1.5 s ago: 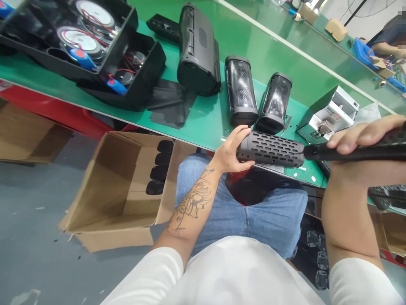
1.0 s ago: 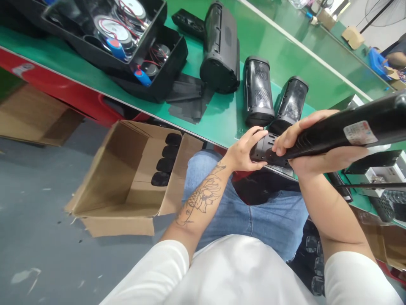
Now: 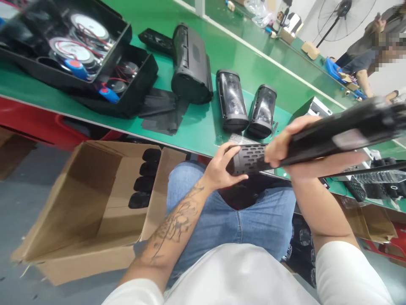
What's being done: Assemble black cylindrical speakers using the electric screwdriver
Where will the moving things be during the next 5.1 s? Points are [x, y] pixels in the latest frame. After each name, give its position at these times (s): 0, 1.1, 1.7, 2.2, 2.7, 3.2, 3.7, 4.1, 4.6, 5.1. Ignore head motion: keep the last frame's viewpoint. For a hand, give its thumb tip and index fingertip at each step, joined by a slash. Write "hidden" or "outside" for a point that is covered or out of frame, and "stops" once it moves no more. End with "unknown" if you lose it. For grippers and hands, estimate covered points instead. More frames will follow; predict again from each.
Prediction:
black slotted cylindrical speaker: [255, 159] [256, 150] [255, 149] [254, 149] [255, 148] [256, 148] [261, 150] [257, 149] stops
black electric screwdriver: [336, 136] [364, 139] [338, 142] [334, 140] [333, 144] [344, 116] [344, 138] [324, 131] [308, 132] [303, 136]
left hand: [249, 177]/[241, 147] [262, 164]/[274, 140] [263, 162]/[272, 138] [262, 163]/[271, 138] [262, 163]/[271, 139] [263, 162]/[272, 139] [251, 162]/[260, 134] [253, 160]/[260, 136] stops
right hand: [371, 143]/[288, 130] outside/[365, 123] [365, 145]/[314, 139] [356, 149]/[307, 143] [352, 148]/[308, 141] [374, 117]/[341, 110] outside/[345, 114] [339, 145]/[288, 126] [320, 142]/[278, 136] [315, 147]/[281, 139]

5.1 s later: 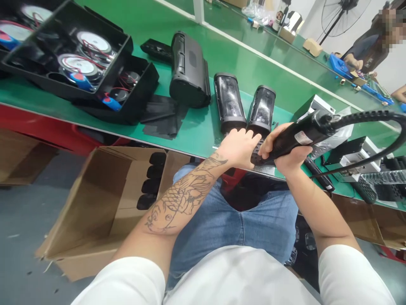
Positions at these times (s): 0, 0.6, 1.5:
black electric screwdriver: [297, 137] [342, 116] [277, 123]
left hand: [252, 163]/[257, 139] [260, 163]/[263, 141] [242, 165]/[240, 135]
right hand: [307, 149]/[275, 141] [364, 110]/[340, 111] [285, 125]/[254, 128]

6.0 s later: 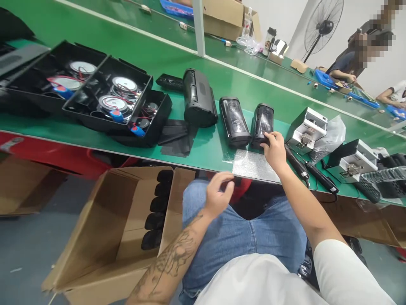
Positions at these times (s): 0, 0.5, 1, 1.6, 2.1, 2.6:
black glossy mesh speaker: [262, 125] [261, 126] [270, 128] [271, 165] [258, 164] [260, 164]
left hand: [234, 183]/[233, 179] [249, 154]/[244, 151] [258, 153]/[254, 147] [255, 172]/[237, 140] [237, 174]/[226, 158] [261, 199]/[270, 195]
right hand: [264, 143]/[263, 134] [248, 146]/[266, 135] [265, 148]/[284, 139] [280, 195]/[293, 175] [273, 181]/[271, 161] [312, 181]/[315, 175]

